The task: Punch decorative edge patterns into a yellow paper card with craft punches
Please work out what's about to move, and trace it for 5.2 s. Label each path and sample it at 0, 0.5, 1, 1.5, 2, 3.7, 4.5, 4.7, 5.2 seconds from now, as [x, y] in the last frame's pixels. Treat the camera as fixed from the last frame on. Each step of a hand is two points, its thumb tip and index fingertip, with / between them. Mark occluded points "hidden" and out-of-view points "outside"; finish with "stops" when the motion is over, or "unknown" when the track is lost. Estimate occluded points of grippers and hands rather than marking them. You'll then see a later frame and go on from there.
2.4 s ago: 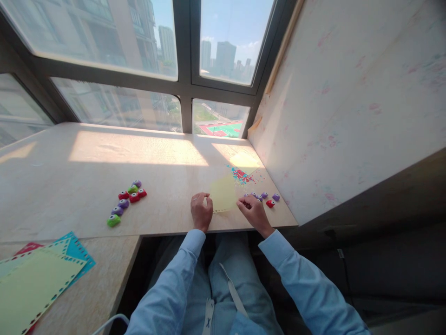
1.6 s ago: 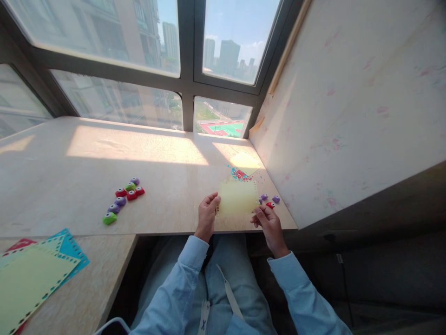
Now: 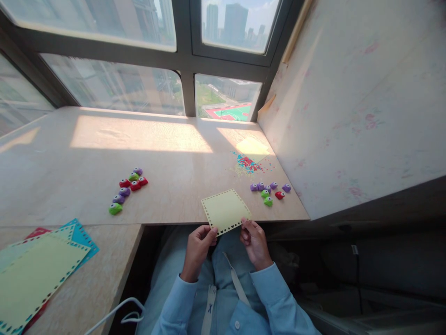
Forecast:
yellow card with punched edges: [226, 210] [221, 217] [220, 220] [218, 227] [212, 227] [140, 232] [59, 271] [72, 257] [72, 257]
left hand: [219, 228]/[217, 232] [208, 232]/[210, 240] [201, 230]/[203, 234] [191, 235]/[195, 241] [184, 238]/[187, 250] [70, 271]/[80, 272] [58, 295]/[39, 304] [126, 252]/[126, 250] [202, 193]/[200, 188]
right hand: [243, 219]/[246, 228] [243, 220]/[245, 229] [243, 224]/[244, 231] [240, 225]/[241, 232] [234, 230]/[233, 237] unknown

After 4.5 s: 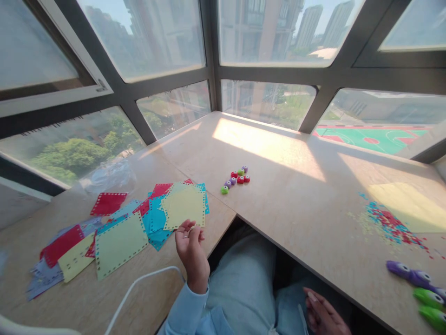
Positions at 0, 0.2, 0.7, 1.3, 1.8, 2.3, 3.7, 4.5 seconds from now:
plain yellow card: [411, 205] [411, 205] [411, 205] [411, 205] [411, 205] [411, 205] [405, 195] [408, 196]
left hand: [199, 226]/[189, 223] [233, 228]/[229, 225] [307, 220]/[304, 213] [304, 218]/[305, 220] stops
right hand: [311, 298]/[305, 291] [313, 297]/[307, 291] [404, 304]/[382, 294] [428, 226]/[415, 218] [408, 206]/[404, 209] [407, 203]/[405, 205] [408, 223]/[408, 223] [417, 225]/[410, 228]

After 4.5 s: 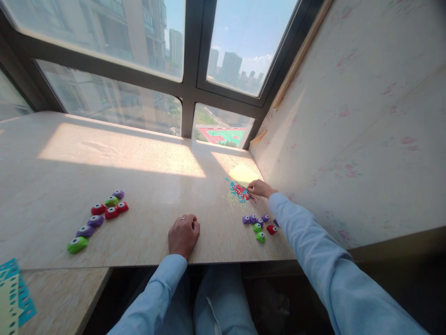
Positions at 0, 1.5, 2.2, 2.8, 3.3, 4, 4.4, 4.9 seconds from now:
plain yellow card: [243, 175] [254, 179] [225, 193] [220, 238] [209, 238] stops
left hand: [194, 222]/[195, 223] [194, 221]/[195, 222] [173, 223]/[179, 218] [175, 232]/[166, 223] [170, 232]/[161, 223] [173, 226]/[172, 226] [173, 228]/[172, 230] [164, 223]/[162, 226]
right hand: [249, 190]/[249, 192] [273, 173]/[273, 173] [255, 207]/[254, 206] [244, 242]/[246, 241] [234, 240]/[237, 237] [231, 244]/[228, 235] [229, 243]/[225, 239] [230, 245]/[224, 242]

